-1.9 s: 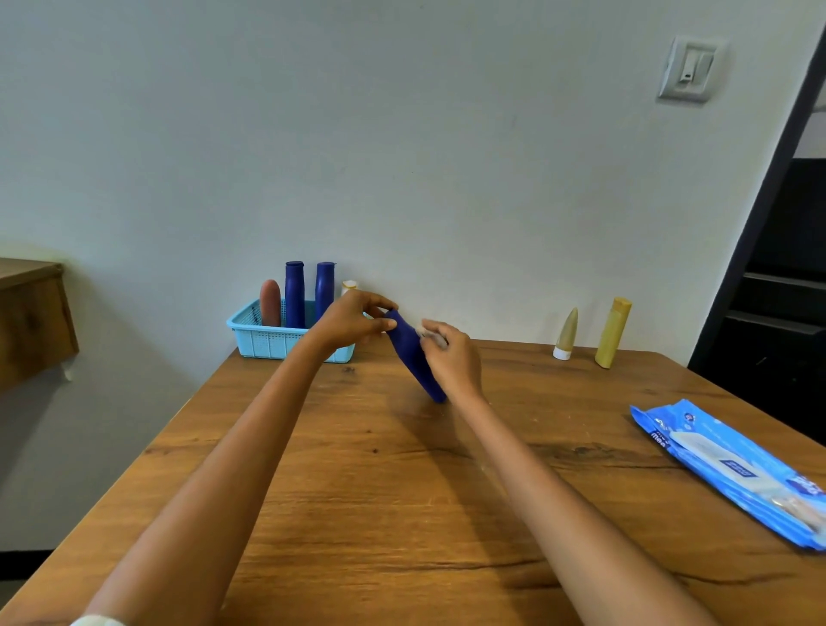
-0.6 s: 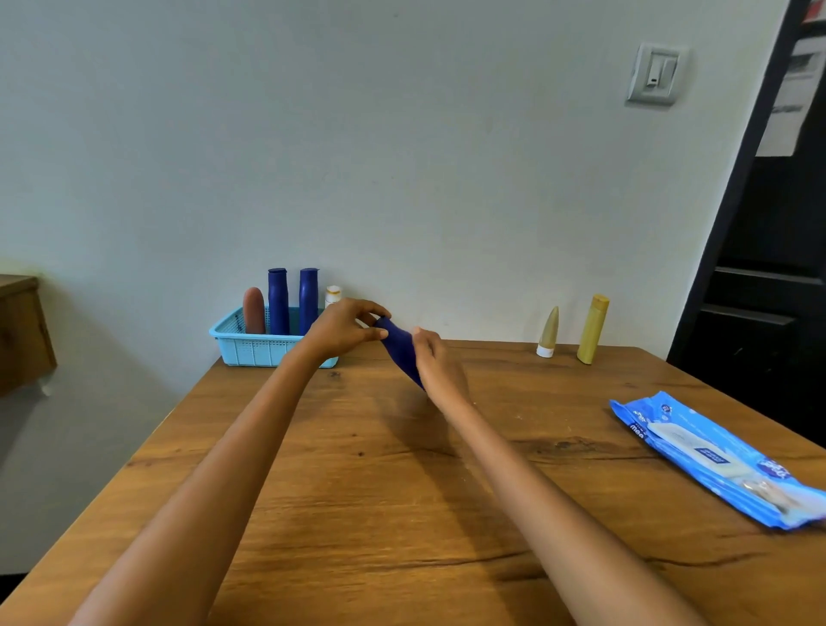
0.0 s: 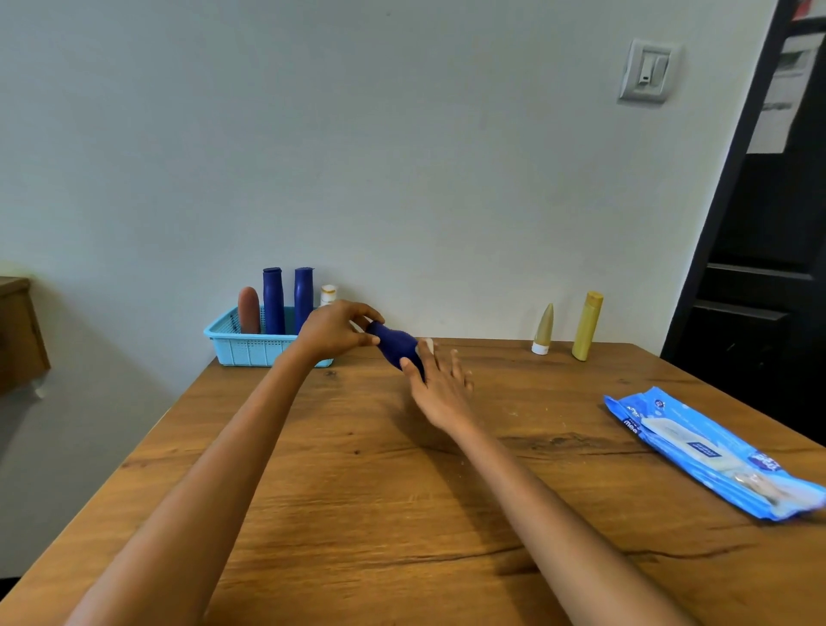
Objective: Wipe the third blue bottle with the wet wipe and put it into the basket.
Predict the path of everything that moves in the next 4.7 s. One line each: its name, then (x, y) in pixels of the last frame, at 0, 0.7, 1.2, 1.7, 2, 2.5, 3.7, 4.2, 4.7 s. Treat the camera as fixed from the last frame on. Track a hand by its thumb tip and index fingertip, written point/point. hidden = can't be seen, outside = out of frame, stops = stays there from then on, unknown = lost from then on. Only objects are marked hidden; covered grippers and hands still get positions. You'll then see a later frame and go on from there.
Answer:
dark blue bottle: (401, 350) (407, 361) (411, 364) (407, 365) (411, 357) (415, 354) (422, 363) (417, 361) (415, 365)
crumpled white wet wipe: (429, 345) (430, 357) (447, 378) (436, 386) (440, 383) (445, 382) hidden hidden hidden
left hand: (376, 338)/(380, 320) (376, 325)/(373, 318) (381, 322)/(377, 316) (391, 305)/(374, 312) (404, 308)/(396, 300) (399, 318)/(397, 306) (422, 314)/(426, 296) (438, 322)/(416, 307) (430, 315)/(408, 306)
right hand: (405, 360)/(421, 339) (429, 358)/(425, 347) (445, 384)/(442, 374) (436, 380)/(431, 391) (410, 402)/(425, 365) (419, 393)/(441, 374) (428, 350)/(434, 332) (442, 332)/(441, 313) (420, 301)/(419, 308)

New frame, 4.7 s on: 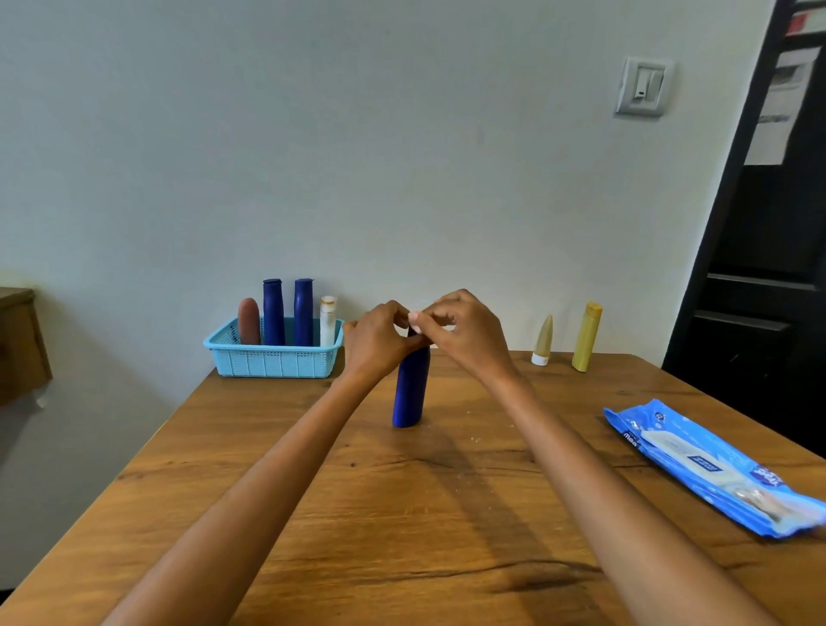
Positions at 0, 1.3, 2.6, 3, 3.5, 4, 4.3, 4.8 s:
dark blue bottle: (412, 377) (399, 350) (419, 342) (423, 352) (440, 360) (432, 378) (420, 379) (422, 380)
crumpled white wet wipe: hidden (424, 363) (449, 359) (436, 336) (450, 316) (447, 343) (439, 377) (443, 372)
left hand: (426, 327)/(405, 318) (392, 300)/(374, 298) (408, 305)/(389, 294) (424, 319)/(416, 301) (440, 329)/(439, 299) (425, 338)/(438, 321) (428, 336)/(438, 323) (416, 335)/(431, 317)
right hand: (416, 313)/(415, 320) (429, 357)/(419, 374) (451, 361)/(456, 353) (439, 347)/(437, 317) (451, 335)/(448, 314) (451, 339)/(447, 325) (445, 371)/(441, 355) (441, 362)/(431, 351)

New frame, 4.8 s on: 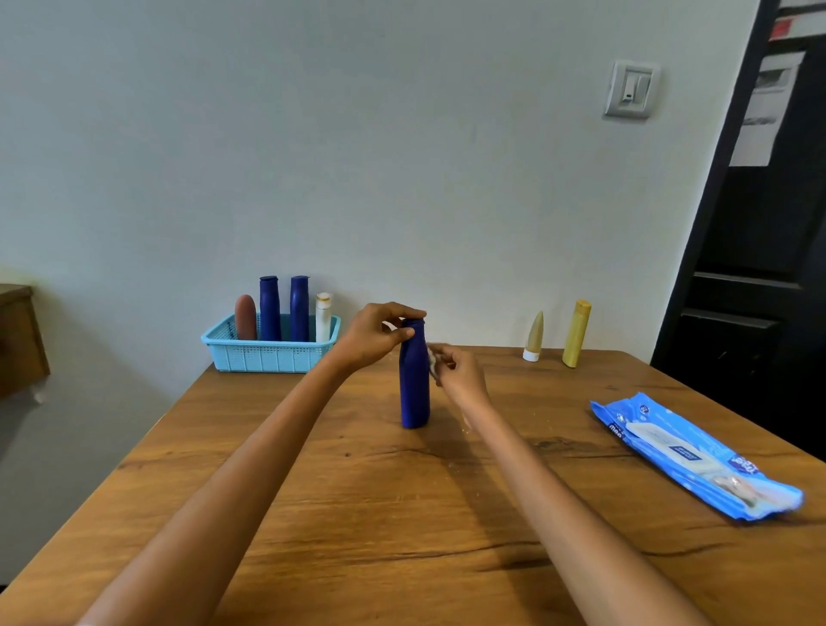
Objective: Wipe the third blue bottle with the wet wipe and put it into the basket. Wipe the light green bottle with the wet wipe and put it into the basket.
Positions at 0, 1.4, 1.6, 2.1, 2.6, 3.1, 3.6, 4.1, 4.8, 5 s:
dark blue bottle: (414, 373) (418, 350) (416, 343) (395, 323) (294, 263) (229, 308) (227, 316) stops
crumpled white wet wipe: (435, 365) (448, 362) (447, 375) (412, 374) (358, 321) (321, 314) (326, 313) (392, 320) (552, 302) (554, 301)
left hand: (408, 329)/(423, 312) (412, 314)/(415, 290) (408, 308)/(407, 284) (382, 295)/(372, 272) (291, 232)/(277, 210) (242, 279)/(226, 264) (236, 275)/(216, 262) (374, 304)/(381, 308) (538, 354)/(517, 332) (538, 358)/(518, 331)
right hand: (433, 356)/(424, 345) (445, 360)/(435, 348) (450, 372)/(438, 369) (418, 378)/(414, 378) (357, 329)/(355, 325) (327, 323)/(322, 316) (334, 323)/(329, 315) (398, 335)/(392, 314) (557, 306)/(557, 296) (560, 306)/(560, 295)

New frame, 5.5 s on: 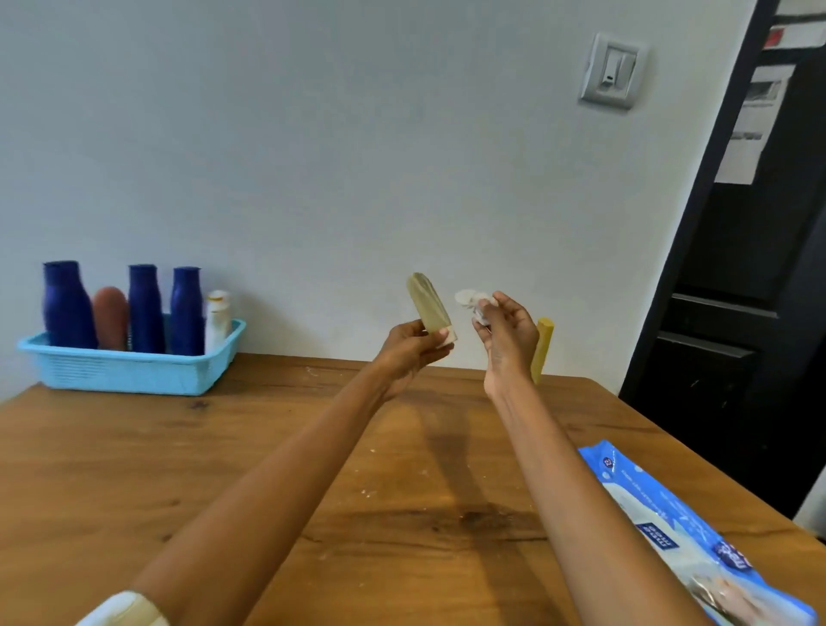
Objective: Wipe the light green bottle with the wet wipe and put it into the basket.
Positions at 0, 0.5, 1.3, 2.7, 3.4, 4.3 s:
crumpled white wet wipe: (475, 303) (367, 246) (373, 259) (366, 286) (359, 294) (407, 253)
light green bottle with white cap: (430, 307) (310, 219) (329, 229) (344, 252) (355, 267) (372, 285)
left hand: (448, 335)/(446, 330) (313, 257)/(337, 257) (333, 265)/(351, 266) (341, 286)/(351, 290) (351, 300)/(360, 306) (366, 308)/(376, 314)
right hand: (480, 301)/(493, 296) (377, 238)/(385, 213) (372, 248)/(379, 230) (355, 272)/(347, 268) (372, 283)/(354, 278) (406, 261)/(403, 236)

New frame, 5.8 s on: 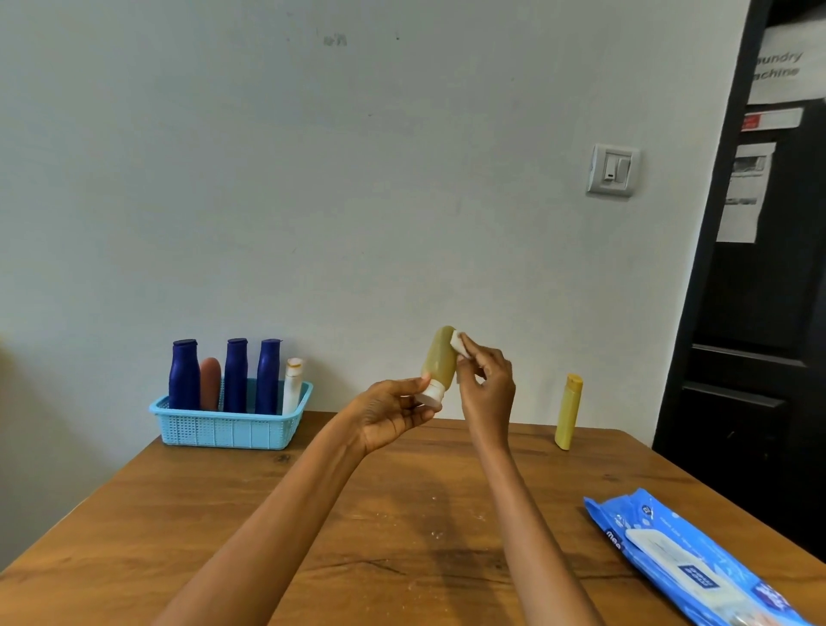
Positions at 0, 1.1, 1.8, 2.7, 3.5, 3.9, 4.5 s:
crumpled white wet wipe: (461, 345) (422, 367) (433, 369) (446, 354) (428, 370) (445, 384) (418, 376)
light green bottle with white cap: (440, 363) (413, 353) (408, 353) (419, 365) (415, 381) (419, 386) (412, 395)
left hand: (432, 380)/(438, 387) (406, 370)/(414, 378) (411, 377)/(407, 371) (414, 374)/(388, 329) (421, 383)/(395, 327) (412, 390)/(396, 332) (405, 402)/(400, 342)
right hand: (462, 356)/(464, 334) (432, 365)/(423, 360) (444, 360)/(434, 348) (452, 357)/(450, 340) (425, 366)/(421, 352) (444, 377)/(438, 365) (425, 379)/(406, 368)

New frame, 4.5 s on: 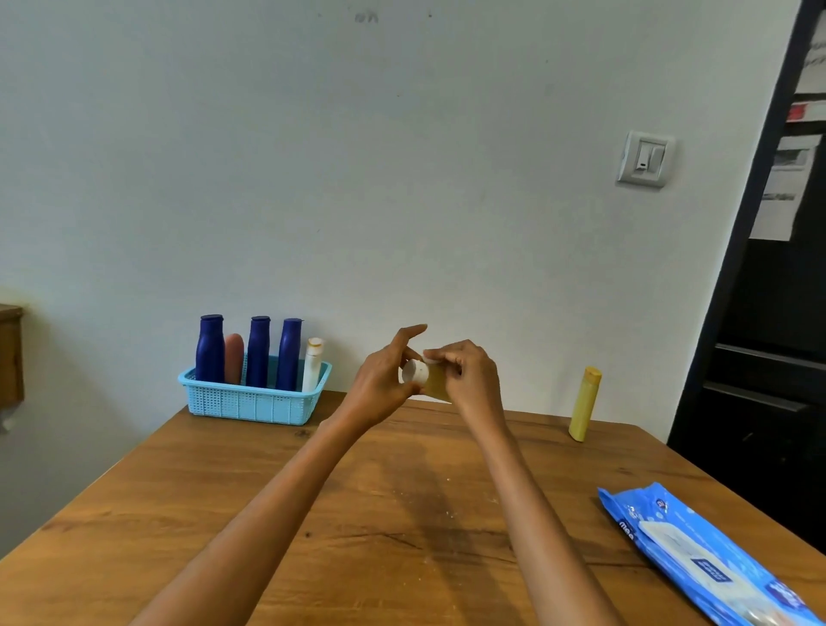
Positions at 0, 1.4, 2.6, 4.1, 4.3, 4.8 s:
crumpled white wet wipe: (439, 360) (464, 375) (442, 341) (423, 329) (454, 351) (419, 353)
light green bottle with white cap: (432, 378) (433, 357) (428, 346) (410, 338) (423, 343) (403, 351)
left hand: (425, 384)/(423, 326) (427, 350)/(409, 325) (425, 340)/(404, 313) (409, 327)/(394, 321) (412, 329)/(394, 324) (402, 330)/(393, 340)
right hand: (445, 363)/(427, 352) (470, 360)/(467, 348) (440, 336)/(437, 323) (427, 331)/(421, 315) (455, 343)/(452, 331) (417, 347)/(413, 328)

